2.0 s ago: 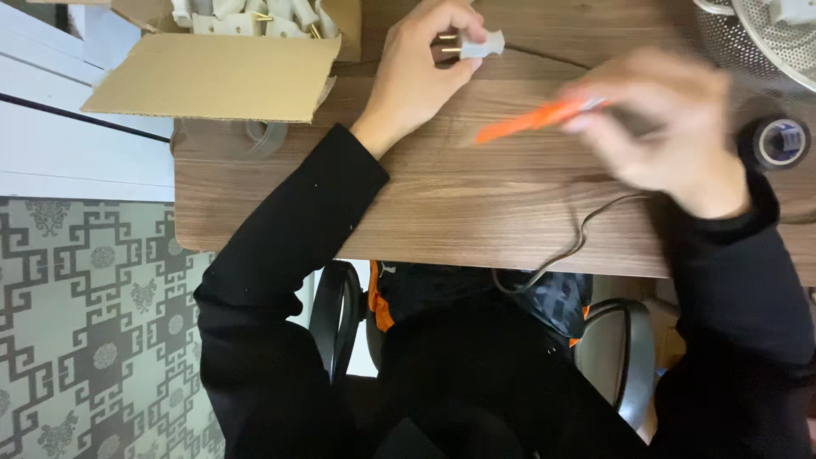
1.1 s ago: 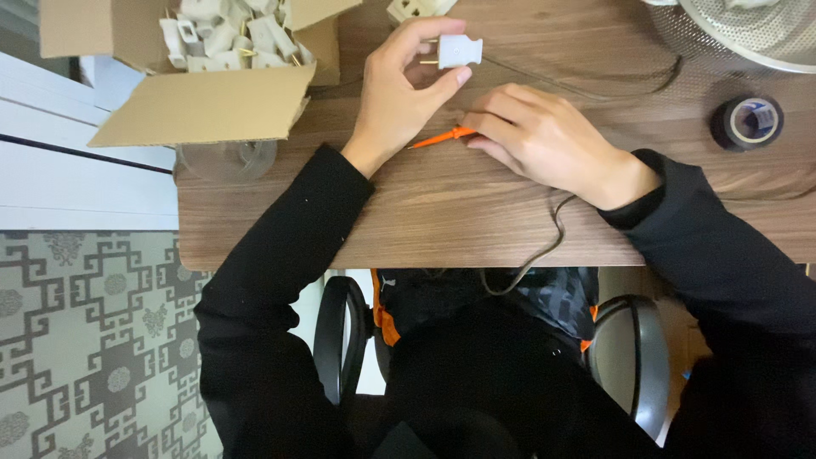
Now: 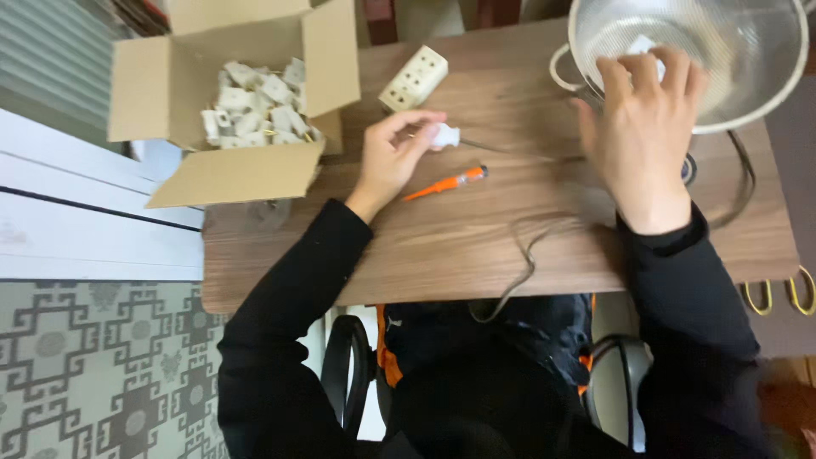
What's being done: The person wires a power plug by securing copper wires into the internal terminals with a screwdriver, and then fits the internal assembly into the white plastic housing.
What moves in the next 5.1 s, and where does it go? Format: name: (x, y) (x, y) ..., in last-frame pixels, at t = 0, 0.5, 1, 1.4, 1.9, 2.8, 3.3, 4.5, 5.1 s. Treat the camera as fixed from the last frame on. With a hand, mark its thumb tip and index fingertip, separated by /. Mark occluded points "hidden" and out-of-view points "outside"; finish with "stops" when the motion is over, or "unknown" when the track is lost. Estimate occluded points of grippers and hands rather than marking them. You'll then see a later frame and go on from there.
white two-pin plug: (444, 135) (456, 158) (459, 157) (450, 152) (453, 146) (454, 136) (455, 40) (448, 68) hidden
cream power strip: (414, 79) (414, 79) (414, 79) (414, 79) (414, 79) (414, 79) (417, 79) (427, 91) (427, 95)
brown power cord: (548, 231) (560, 225) (539, 238) (536, 242) (559, 241) (548, 231) (554, 225) (547, 241) (545, 246)
left hand: (436, 128)/(442, 120) (460, 160)/(460, 138) (460, 171)/(461, 144) (449, 158)/(449, 135) (451, 154)/(450, 129) (456, 152)/(445, 125) (421, 107)/(390, 69) (417, 118)/(394, 70) (417, 118)/(397, 90)
right hand: (577, 101)/(601, 65) (586, 99)/(590, 72) (488, 156)/(479, 147) (499, 189)/(502, 166) (569, 195)/(575, 185) (460, 148)/(457, 122) (465, 46)/(450, 34) (469, 46)/(467, 58) (469, 57)/(469, 69)

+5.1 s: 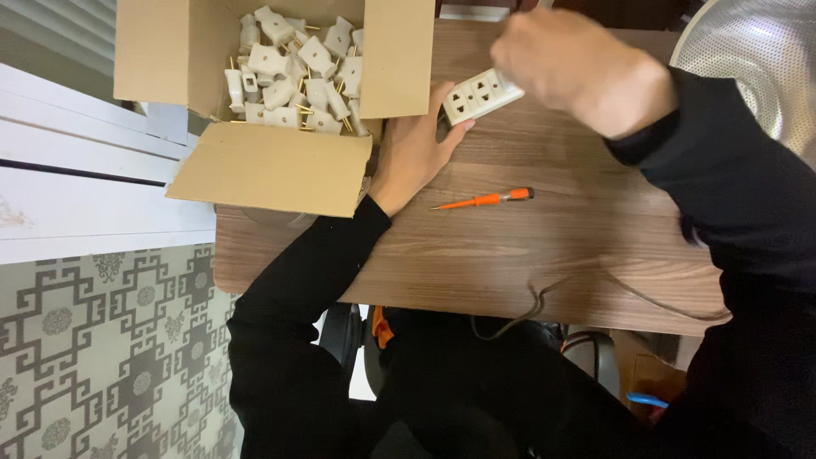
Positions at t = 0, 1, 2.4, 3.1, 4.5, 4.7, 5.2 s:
brown power cord: (567, 278) (584, 273) stops
left hand: (467, 121)/(451, 83) (479, 137)/(472, 96) (506, 193)/(495, 164) (504, 191)/(497, 166) (500, 181)/(499, 164) (498, 178)/(497, 165) (493, 174)/(494, 167)
right hand: (540, 64)/(537, 77) (516, 176)/(532, 155) (512, 183)/(525, 158) stops

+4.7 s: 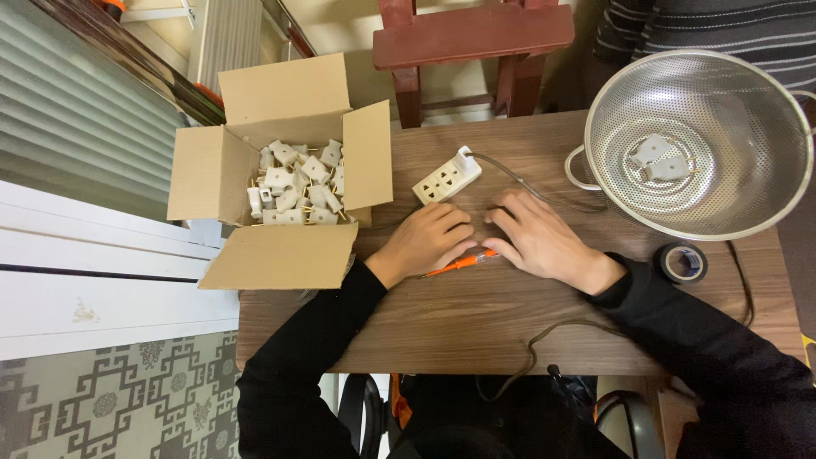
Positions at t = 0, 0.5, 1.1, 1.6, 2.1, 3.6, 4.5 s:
left hand: (473, 243)/(470, 232) (469, 241)/(468, 234) (469, 240)/(466, 235) (468, 238)/(472, 231) (470, 240)/(467, 234) (467, 239)/(466, 236) (457, 206)/(428, 160)

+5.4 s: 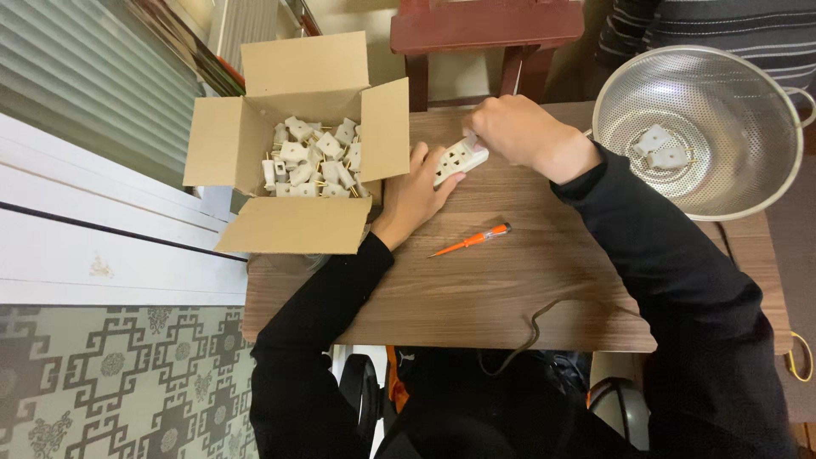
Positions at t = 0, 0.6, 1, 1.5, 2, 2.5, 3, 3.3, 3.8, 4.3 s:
white two-pin plug: (473, 139) (483, 90) (507, 114) (470, 156) (463, 135) (462, 178) (471, 201) (472, 202) (471, 201) (466, 195)
orange screwdriver: (473, 240) (473, 240) (473, 240) (473, 240) (473, 240) (472, 270) (517, 193) (521, 192) (529, 187) (513, 195)
cream power strip: (458, 158) (459, 157) (452, 157) (445, 177) stops
left hand: (459, 181)/(442, 160) (460, 175)/(441, 159) (455, 172)/(432, 137) (463, 166)/(457, 143) (458, 152)/(452, 126) (477, 193)/(463, 169) (482, 214)/(475, 185) (477, 214)/(474, 182) (479, 211)/(472, 186) (465, 195)/(458, 168)
right hand: (480, 150)/(488, 140) (486, 103)/(484, 86) (504, 128)/(510, 101) (471, 170)/(474, 144) (485, 236)/(481, 226) (488, 262)/(484, 260) (501, 218)/(507, 198) (504, 218)/(502, 201) (512, 206)/(508, 194) (514, 208)/(511, 195)

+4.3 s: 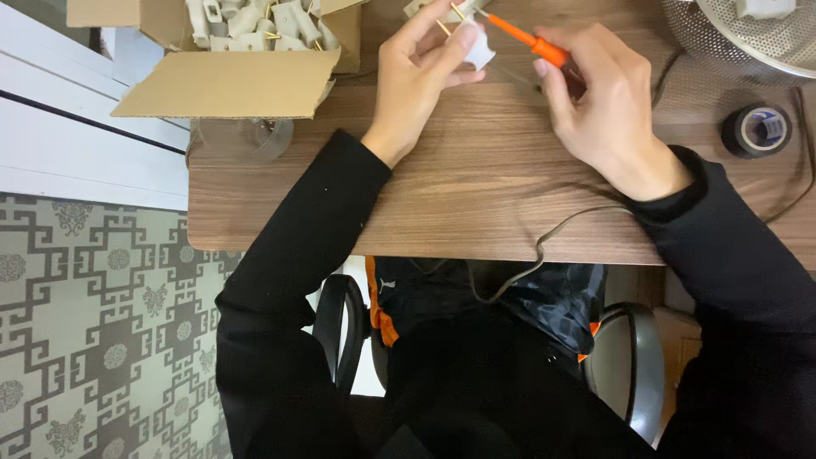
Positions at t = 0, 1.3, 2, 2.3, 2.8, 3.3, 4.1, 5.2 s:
orange screwdriver: (542, 47) (557, 58) (548, 62) (543, 78) (535, 70) stops
left hand: (474, 38)/outside (476, 42)/(479, 15) (474, 48)/(471, 11) (479, 60)/(482, 18) stops
right hand: (545, 57)/(543, 36) (552, 55)/(562, 62) (536, 73)/(540, 59) (525, 83)/(538, 68) (535, 75)/(556, 70) (540, 75)/(565, 72) (548, 68)/(560, 68) (553, 72)/(570, 73)

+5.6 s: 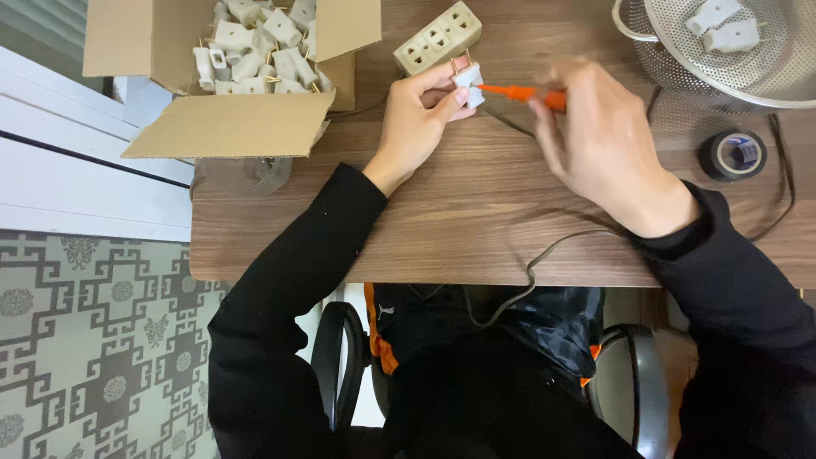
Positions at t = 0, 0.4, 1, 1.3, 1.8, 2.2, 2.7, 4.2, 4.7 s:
white two-pin plug: (469, 85) (474, 89) (471, 86) (472, 87) (470, 86) (470, 84) (471, 85) (470, 106) (475, 98)
left hand: (467, 94)/(472, 60) (469, 95)/(475, 61) (468, 93)/(472, 60) (470, 94)/(474, 60) (468, 96)/(473, 62) (468, 94)/(471, 61) (467, 92)/(475, 65) (446, 112)/(460, 102) (466, 105)/(475, 81)
right hand: (539, 97)/(548, 81) (532, 103)/(553, 89) (528, 105)/(546, 90) (532, 99)/(548, 89) (530, 103)/(546, 91) (538, 94)/(548, 89) (529, 101)/(545, 94) (510, 142)/(528, 105) (533, 117)/(535, 108)

